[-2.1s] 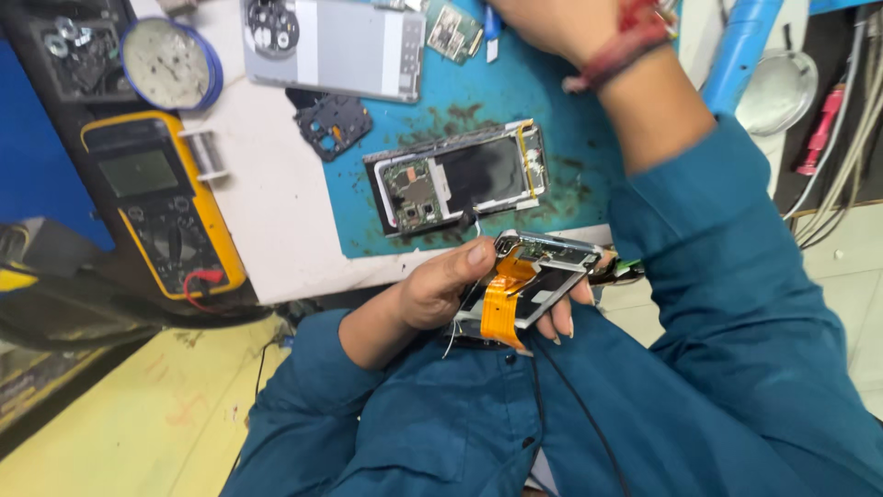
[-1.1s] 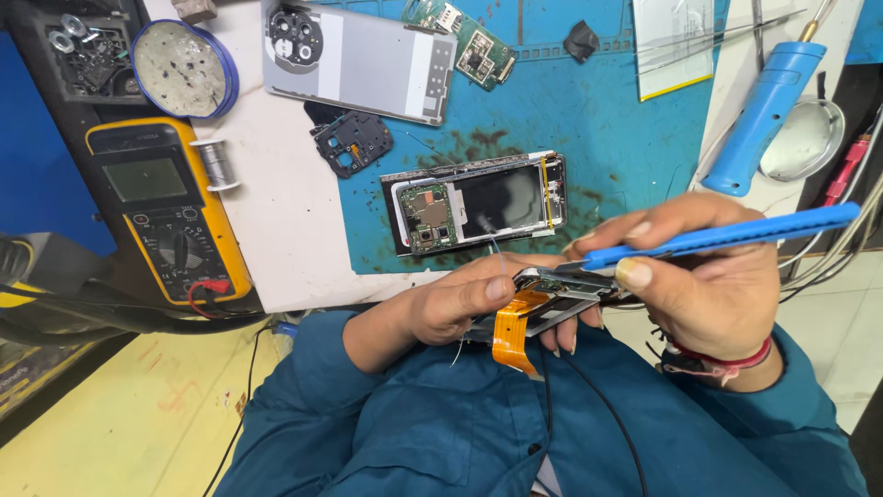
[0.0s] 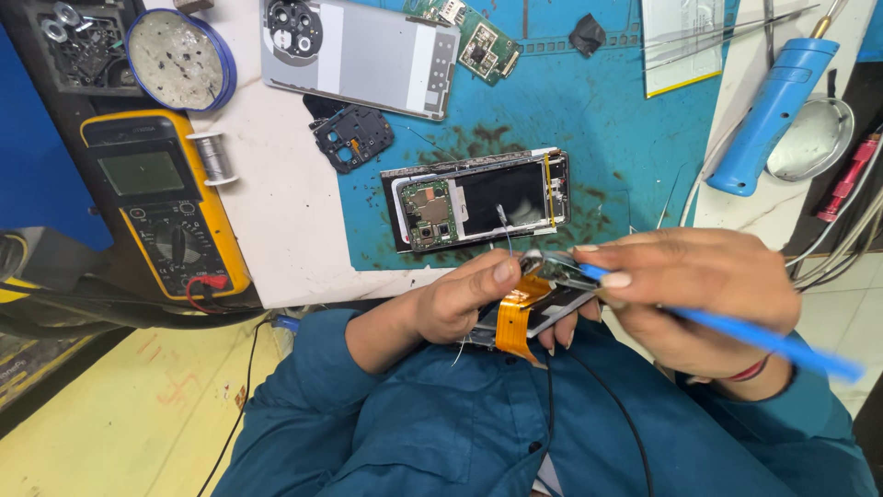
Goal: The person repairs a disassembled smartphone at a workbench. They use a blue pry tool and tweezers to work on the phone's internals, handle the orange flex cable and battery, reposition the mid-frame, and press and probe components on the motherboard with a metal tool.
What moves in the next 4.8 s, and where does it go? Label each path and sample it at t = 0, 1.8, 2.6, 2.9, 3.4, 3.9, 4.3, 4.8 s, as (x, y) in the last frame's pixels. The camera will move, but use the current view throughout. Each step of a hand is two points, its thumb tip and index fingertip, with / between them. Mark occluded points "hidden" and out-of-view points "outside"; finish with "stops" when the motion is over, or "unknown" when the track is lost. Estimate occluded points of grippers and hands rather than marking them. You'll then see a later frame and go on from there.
phone mid-frame chassis: (538, 304) (499, 249) (507, 274) (512, 299) (520, 324) (517, 343) (519, 263) (435, 156)
metal tweezers: (724, 34) (705, 14) (763, 157) (768, 165) (684, 209) (642, 259) (717, 130) (712, 184)
orange flex cable with small board: (516, 318) (494, 223) (500, 246) (512, 280) (528, 309) (545, 324) (584, 266) (497, 188)
left hand: (510, 259)/(578, 302) (437, 157)/(563, 173) (480, 232)/(566, 201) (490, 267)/(575, 236) (513, 275)/(592, 284) (496, 230)/(602, 308) (351, 332)/(506, 223) (318, 145)/(443, 98)
right hand: (612, 288)/(614, 276) (722, 27)/outside (727, 150)/(723, 121) (697, 145)/(696, 128) (621, 248)/(643, 196) (559, 261)/(575, 228) (623, 138)/(640, 129) (662, 184)/(681, 164)

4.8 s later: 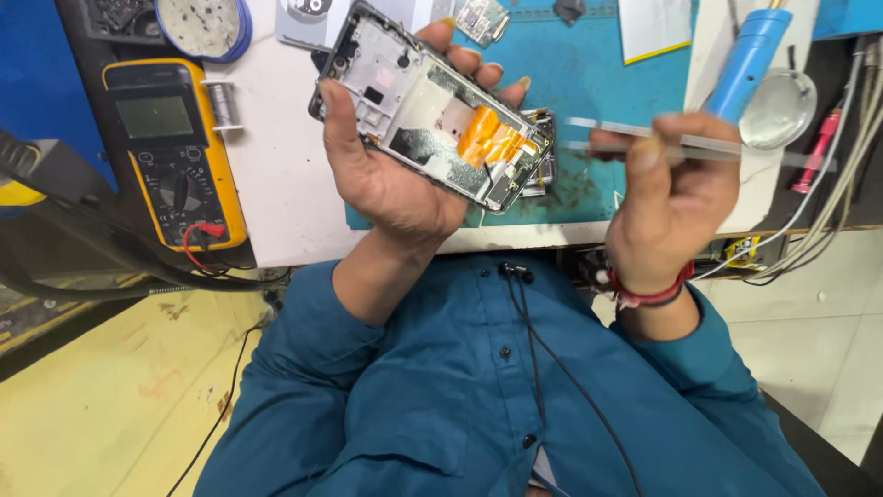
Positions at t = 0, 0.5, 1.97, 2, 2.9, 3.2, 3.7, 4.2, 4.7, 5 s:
phone mid-frame chassis: (430, 108) (428, 111) (439, 112) (440, 112) (414, 113) (415, 120) (409, 126) (404, 129) (449, 137) (464, 147)
metal tweezers: (690, 144) (654, 168) (610, 125) (609, 125) (567, 177) (542, 195) (501, 224) (516, 257) (561, 196) (563, 197)
orange flex cable with small board: (488, 141) (494, 152) (488, 166) (487, 166) (481, 126) (485, 134) (479, 136) (476, 135) (495, 155) (506, 162)
left hand: (322, 91)/(440, 50) (304, 108)/(440, 66) (308, 64)/(475, 65) (307, 64)/(474, 62) (278, 138)/(411, 64) (286, 160)/(410, 80) (277, 171)/(402, 89) (280, 169)/(396, 87) (334, 92)/(453, 59) (361, 80)/(475, 60)
right hand: (643, 143)/(661, 127) (604, 166)/(637, 150) (600, 127)/(582, 120) (600, 127)/(581, 120) (508, 182)/(543, 139) (509, 177)/(522, 150) (518, 184)/(513, 155) (520, 186)/(514, 175) (515, 184)/(523, 152) (542, 190)/(531, 169)

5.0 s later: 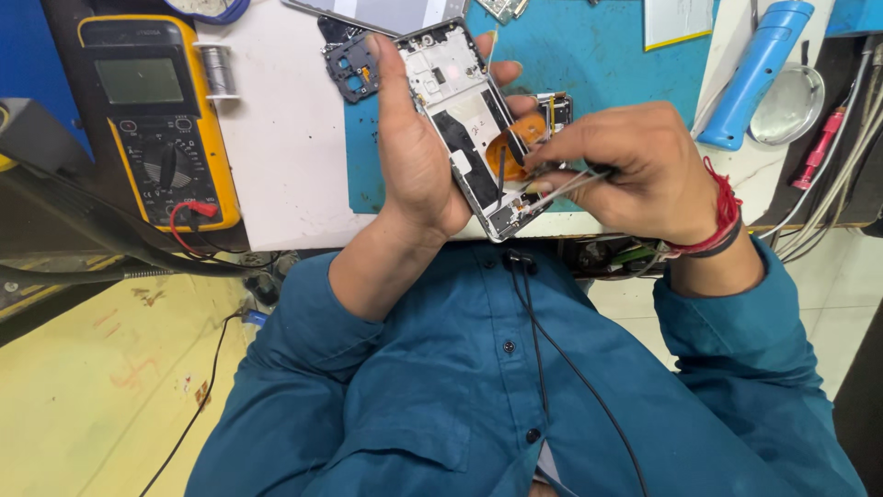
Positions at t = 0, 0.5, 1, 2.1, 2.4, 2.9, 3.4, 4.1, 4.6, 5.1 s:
phone mid-frame chassis: (472, 131) (476, 132) (476, 134) (484, 139) (457, 125) (441, 117) (455, 128) (463, 130) (465, 128) (456, 122)
metal tweezers: (573, 186) (570, 165) (565, 167) (560, 171) (665, 164) (584, 149) (598, 161) (534, 196) (584, 164) (571, 140)
orange flex cable with small board: (516, 148) (509, 147) (507, 142) (509, 139) (506, 140) (491, 142) (503, 151) (501, 153) (554, 116) (540, 128)
left hand: (366, 53)/(486, 39) (376, 49)/(493, 42) (388, 41)/(501, 47) (406, 45)/(516, 54) (356, 49)/(485, 35) (327, 58)/(466, 27) (353, 60)/(489, 44) (369, 55)/(495, 45) (363, 61)/(491, 31) (355, 72)/(473, 31)
right hand: (551, 179)/(542, 156) (550, 164)/(545, 150) (545, 158)/(540, 141) (543, 139)/(537, 126) (593, 144)/(588, 130) (534, 163)/(534, 152) (552, 154)/(553, 123) (526, 186)/(519, 162) (542, 144)/(556, 134) (530, 168)/(541, 143)

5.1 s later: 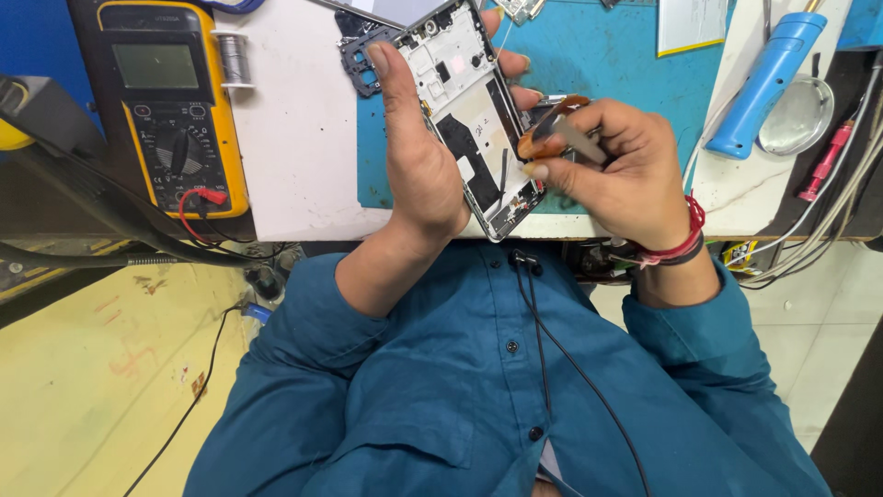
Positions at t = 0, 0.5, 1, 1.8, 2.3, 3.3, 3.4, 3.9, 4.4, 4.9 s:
phone mid-frame chassis: (466, 120) (480, 120) (499, 139) (458, 127) (426, 112) (388, 121) (388, 122) (388, 123) (390, 124) (372, 115)
metal tweezers: (579, 142) (564, 184) (614, 166) (661, 92) (687, 51) (560, 240) (558, 238) (557, 239) (559, 242) (522, 243)
orange flex cable with small board: (549, 130) (556, 122) (609, 76) (644, 65) (668, 58) stops
tiny white phone component: hidden hidden hidden (506, 212) (496, 189) (487, 168) (488, 168) (488, 170) (489, 172) (471, 157)
left hand: (369, 66)/(487, 30) (397, 73)/(496, 36) (428, 69)/(528, 48) (351, 66)/(487, 32) (298, 73)/(432, 15) (240, 142)/(350, 43) (240, 144)/(352, 48) (241, 145)/(356, 45) (242, 146)/(357, 40) (235, 138)/(339, 33)
right hand: (537, 169)/(550, 144) (554, 147)/(561, 143) (586, 102)/(605, 103) unknown

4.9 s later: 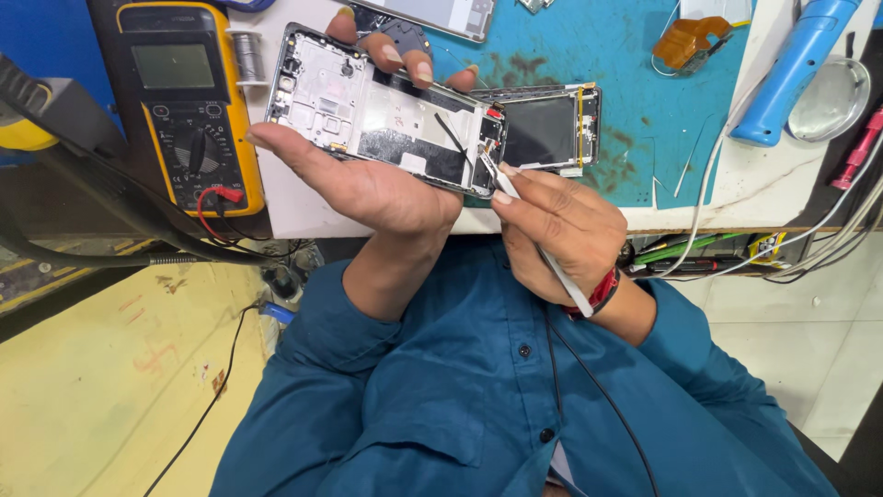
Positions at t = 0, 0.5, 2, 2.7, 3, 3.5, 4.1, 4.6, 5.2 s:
metal tweezers: (538, 237) (526, 234) (529, 235) (517, 230) (517, 226) (589, 215) (587, 207) (599, 177) (579, 162)
tiny white phone component: (486, 150) (479, 144) (479, 145) (472, 139) (475, 136) (483, 142) (489, 157) (494, 159) (497, 160)
left hand: (250, 136)/(351, 28) (244, 128)/(346, 25) (243, 129)/(347, 29) (237, 123)/(341, 36) (237, 125)/(336, 36) (221, 170)/(313, 31) (211, 182)/(317, 29) (215, 179)/(328, 25) (216, 177)/(333, 23)
right hand: (506, 205)/(501, 197) (498, 201)/(488, 192) (497, 200)/(490, 194) (490, 196)/(480, 187) (490, 192)/(480, 183) (546, 211)/(579, 173) (540, 201)/(545, 171) (574, 171)/(557, 152) (581, 148)/(553, 145)

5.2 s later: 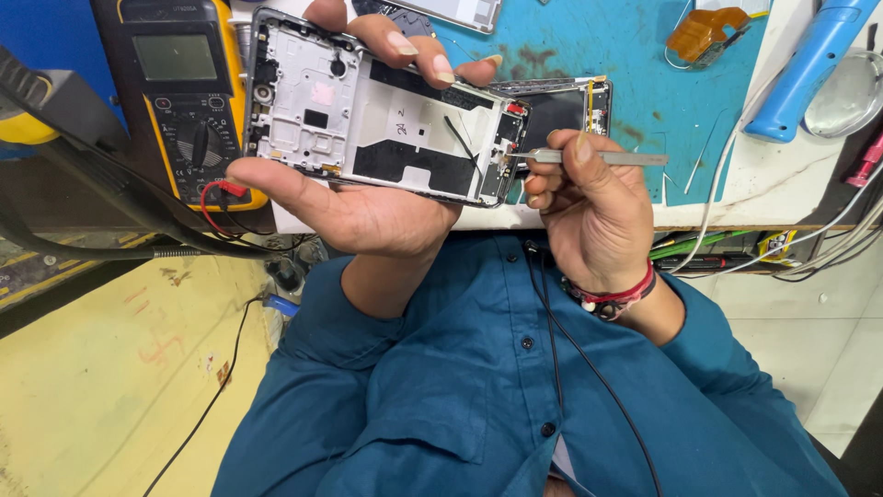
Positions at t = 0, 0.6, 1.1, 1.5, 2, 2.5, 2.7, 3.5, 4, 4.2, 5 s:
phone mid-frame chassis: (385, 109) (279, 86) (262, 92) (278, 83) (318, 90) stops
metal tweezers: (586, 157) (711, 156) (702, 138) (690, 135) (686, 132) (682, 135) (681, 137) (655, 182) (640, 185) (640, 186) (633, 196)
tiny white phone component: (504, 155) (602, 116) (590, 116) (586, 120) stops
left hand: (218, 172)/(337, 14) (155, 134)/(223, 12) (245, 51)/(204, 20) (292, 70)/(176, 12) (538, 182)/(538, 147) (568, 182)/(576, 134) stops
right hand: (589, 143)/(560, 139) (682, 134)/(669, 126) (651, 125)/(650, 113) (637, 124)/(634, 114) (633, 120)/(629, 110) (628, 123)/(626, 114) (626, 126)/(625, 113) (613, 152)/(622, 141) (600, 155)/(611, 142) stops

